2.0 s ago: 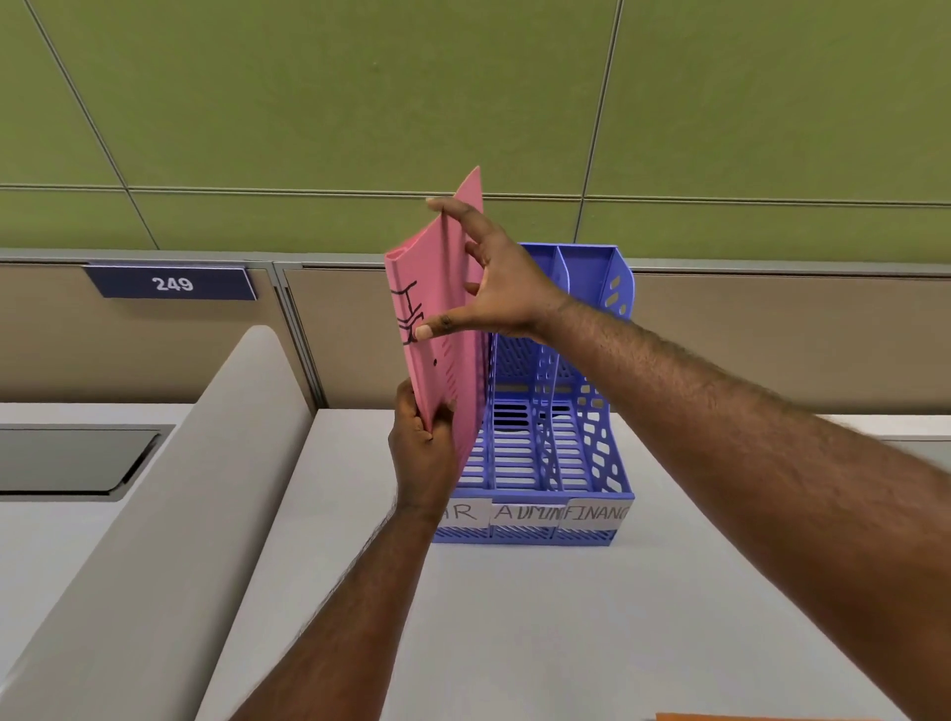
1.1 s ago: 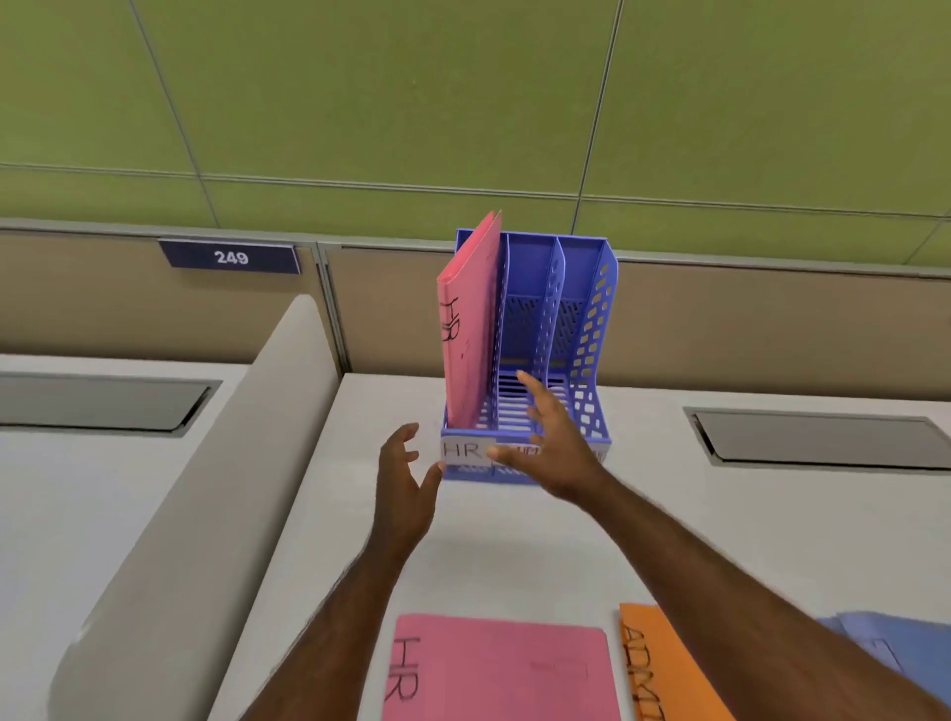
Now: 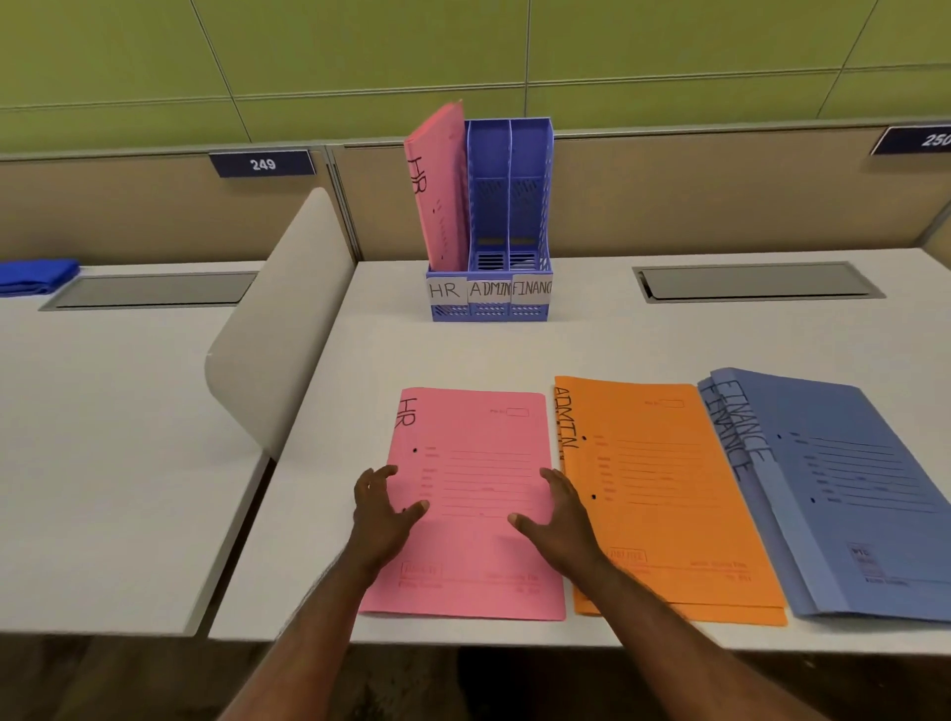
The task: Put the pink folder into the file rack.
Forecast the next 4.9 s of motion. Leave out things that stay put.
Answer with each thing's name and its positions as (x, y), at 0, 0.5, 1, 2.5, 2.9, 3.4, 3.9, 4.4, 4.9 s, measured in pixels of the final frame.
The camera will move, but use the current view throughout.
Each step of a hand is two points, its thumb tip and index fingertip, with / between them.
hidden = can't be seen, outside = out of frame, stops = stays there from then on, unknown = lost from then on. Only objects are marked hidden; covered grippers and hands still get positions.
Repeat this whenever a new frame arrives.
pink HR folder: (470, 498) (470, 490) (466, 438) (403, 153) (418, 133) (435, 140) (436, 150) (442, 178) (444, 182)
left hand: (427, 503)/(397, 467) (418, 484)/(416, 482) (411, 425)/(408, 413) (383, 164)/(362, 148) (412, 148)/(400, 126) (434, 166)/(423, 153) (438, 191)/(427, 172) (435, 216)/(434, 204) (429, 239)/(420, 226)
right hand: (511, 514)/(544, 468) (500, 520)/(543, 469) (509, 431)/(559, 392) (423, 121)/(450, 57) (429, 107)/(438, 12) (430, 121)/(412, 29) (422, 150)/(420, 72) (428, 202)/(425, 140) (445, 239)/(465, 160)

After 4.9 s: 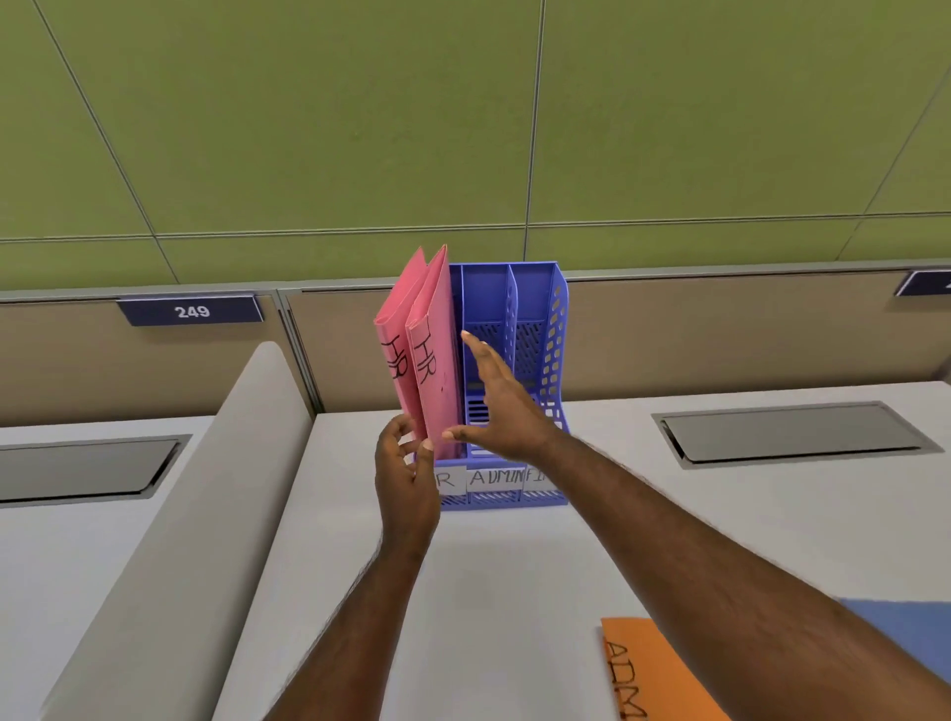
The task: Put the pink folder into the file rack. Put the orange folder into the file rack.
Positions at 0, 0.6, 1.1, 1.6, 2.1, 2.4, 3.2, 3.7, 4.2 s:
orange ADMIN folder: (654, 673) (654, 673) (654, 673) (654, 673) (629, 679) (630, 650) (539, 484) (465, 377) (421, 306)
left hand: (422, 442)/(408, 421) (567, 681)/(550, 641) outside outside outside outside (523, 615)/(514, 567) (437, 478)/(432, 450) (418, 390)/(407, 370)
right hand: (445, 445)/(471, 339) (647, 697)/(670, 603) outside outside outside outside (697, 554)/(724, 501) (530, 373)/(595, 275) (456, 303)/(507, 171)

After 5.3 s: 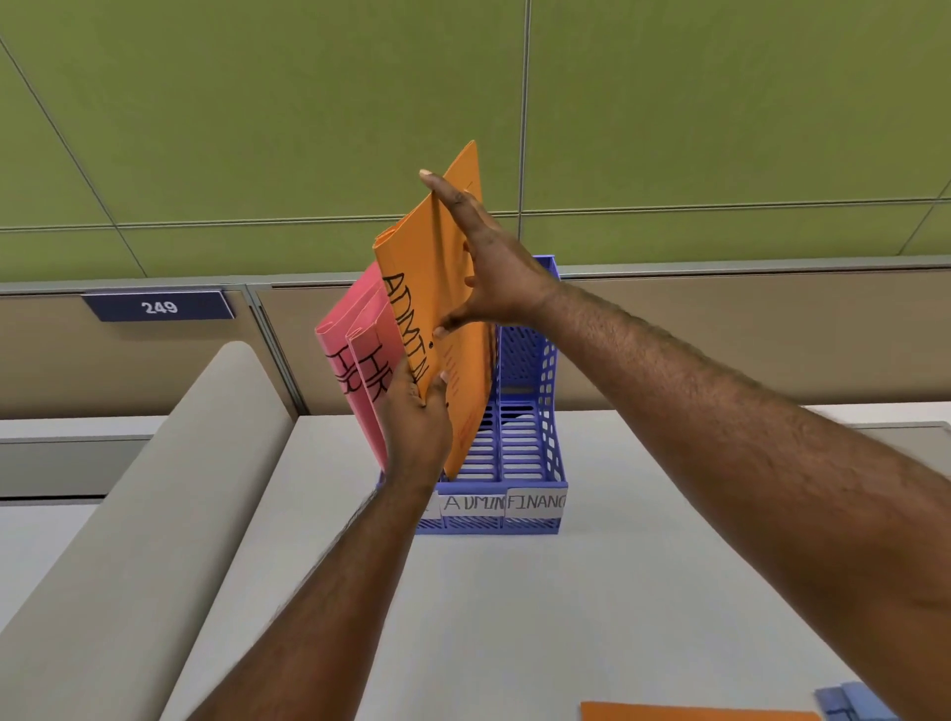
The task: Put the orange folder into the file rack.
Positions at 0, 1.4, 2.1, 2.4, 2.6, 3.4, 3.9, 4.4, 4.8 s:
orange ADMIN folder: (441, 305) (446, 362) stops
orange ADMIN folder: (698, 712) (698, 712) (698, 712) (698, 712) outside outside (602, 608) (488, 386) (423, 306)
left hand: (442, 367)/(422, 343) (467, 574)/(446, 545) outside outside outside outside outside (382, 563)/(396, 541) (355, 457)/(363, 444)
right hand: (434, 337)/(430, 174) (527, 614)/(561, 513) outside outside outside outside outside/(835, 707) (544, 478)/(651, 376) (413, 343)/(524, 154)

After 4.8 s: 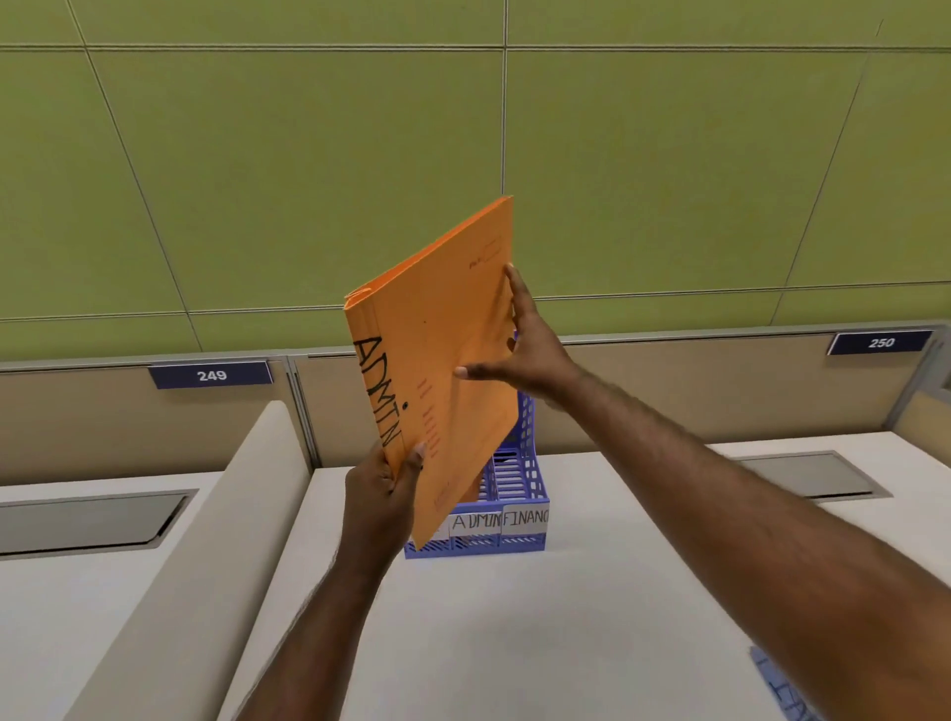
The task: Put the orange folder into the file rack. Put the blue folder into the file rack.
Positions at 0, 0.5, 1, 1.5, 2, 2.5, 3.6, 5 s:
orange ADMIN folder: (438, 364) (415, 343) (433, 339) (443, 372) (456, 402) (459, 409) (425, 396) (425, 396)
blue FINANCE folder: (788, 687) (788, 687) (788, 687) (788, 687) (788, 687) (788, 687) (788, 687) outside
left hand: (418, 448)/(419, 443) (421, 421)/(420, 415) (449, 402)/(450, 407) (459, 423)/(442, 416) (463, 447)/(450, 434) (454, 463)/(446, 436) outside/(706, 715) outside
right hand: (454, 376)/(511, 271) (437, 359)/(462, 240) (443, 359)/(429, 249) (446, 376)/(442, 304) (458, 404)/(453, 338) (464, 414)/(457, 344) outside/(809, 693) outside

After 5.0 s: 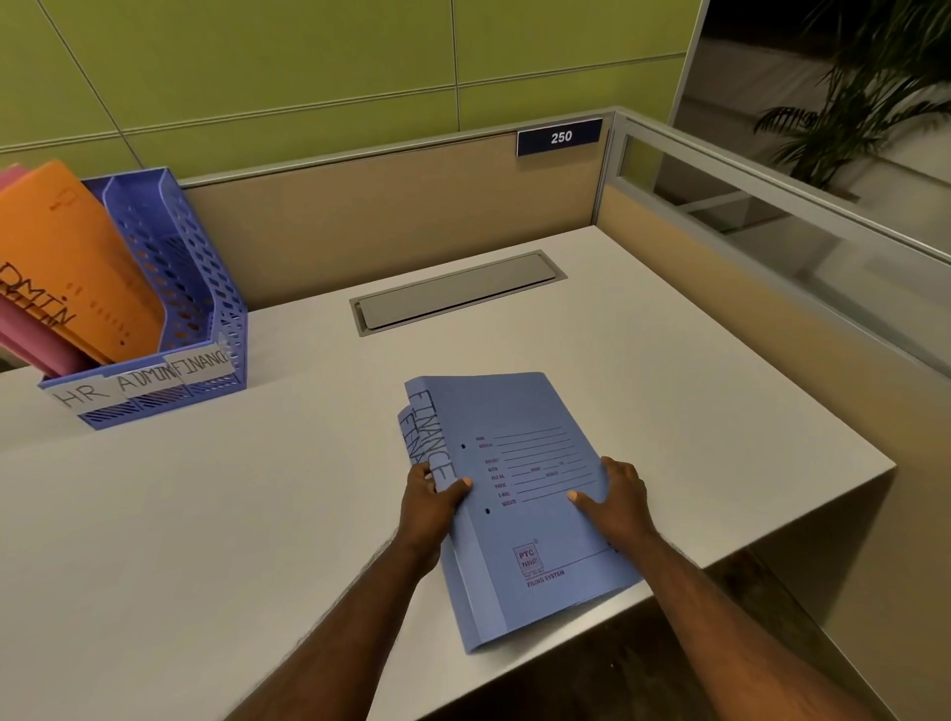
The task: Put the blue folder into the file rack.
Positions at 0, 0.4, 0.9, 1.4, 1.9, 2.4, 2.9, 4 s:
blue FINANCE folder: (520, 498) (506, 470) (367, 401) (150, 333) outside outside (33, 184) (102, 222)
left hand: (470, 479)/(447, 466) (434, 462)/(417, 442) (270, 405)/(270, 390) (38, 373)/(62, 356) outside outside (52, 233)/(35, 222) (129, 266)/(118, 269)
right hand: (570, 494)/(600, 462) (561, 425)/(580, 411) (417, 364)/(437, 343) (202, 290)/(243, 247) outside outside (14, 183)/outside (92, 243)/(34, 120)

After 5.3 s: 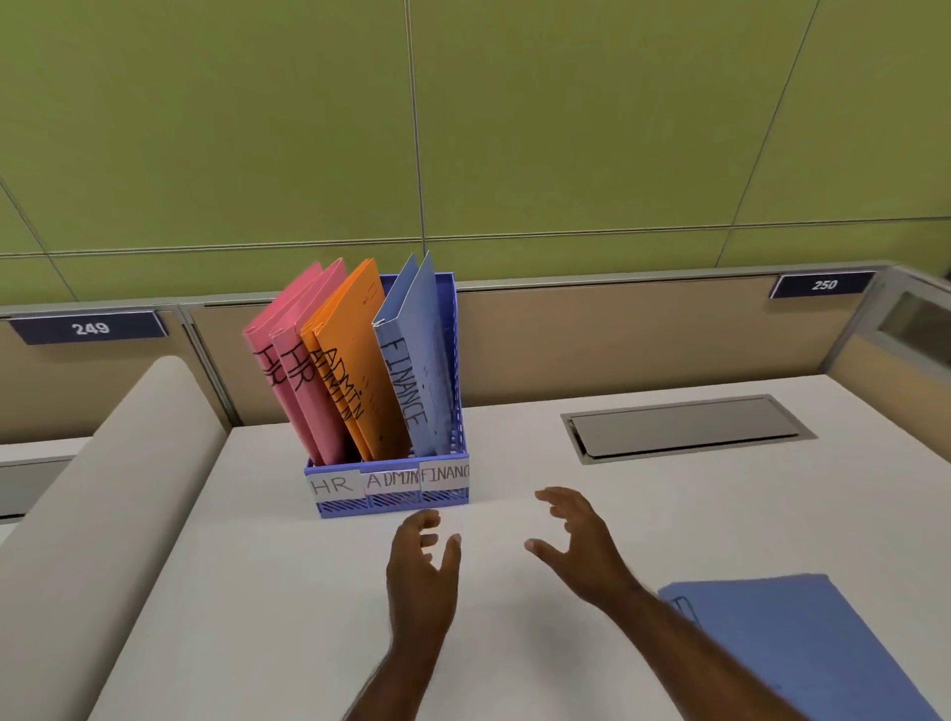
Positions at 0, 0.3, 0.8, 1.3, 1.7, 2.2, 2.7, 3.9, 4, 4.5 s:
blue FINANCE folder: (810, 647) (810, 647) (810, 647) outside outside outside (765, 690) (390, 271) (372, 261) (392, 280)
left hand: (459, 546)/(441, 524) (556, 658)/(546, 626) outside/(706, 717) outside outside outside (688, 693)/(650, 642) (385, 381)/(344, 355) (386, 380)/(344, 356) (420, 371)/(385, 350)
right hand: (533, 555)/(541, 505) (658, 677)/(665, 628) outside outside outside outside (803, 658)/(801, 628) (451, 304)/(480, 198) (436, 299)/(457, 188) (429, 298)/(437, 183)

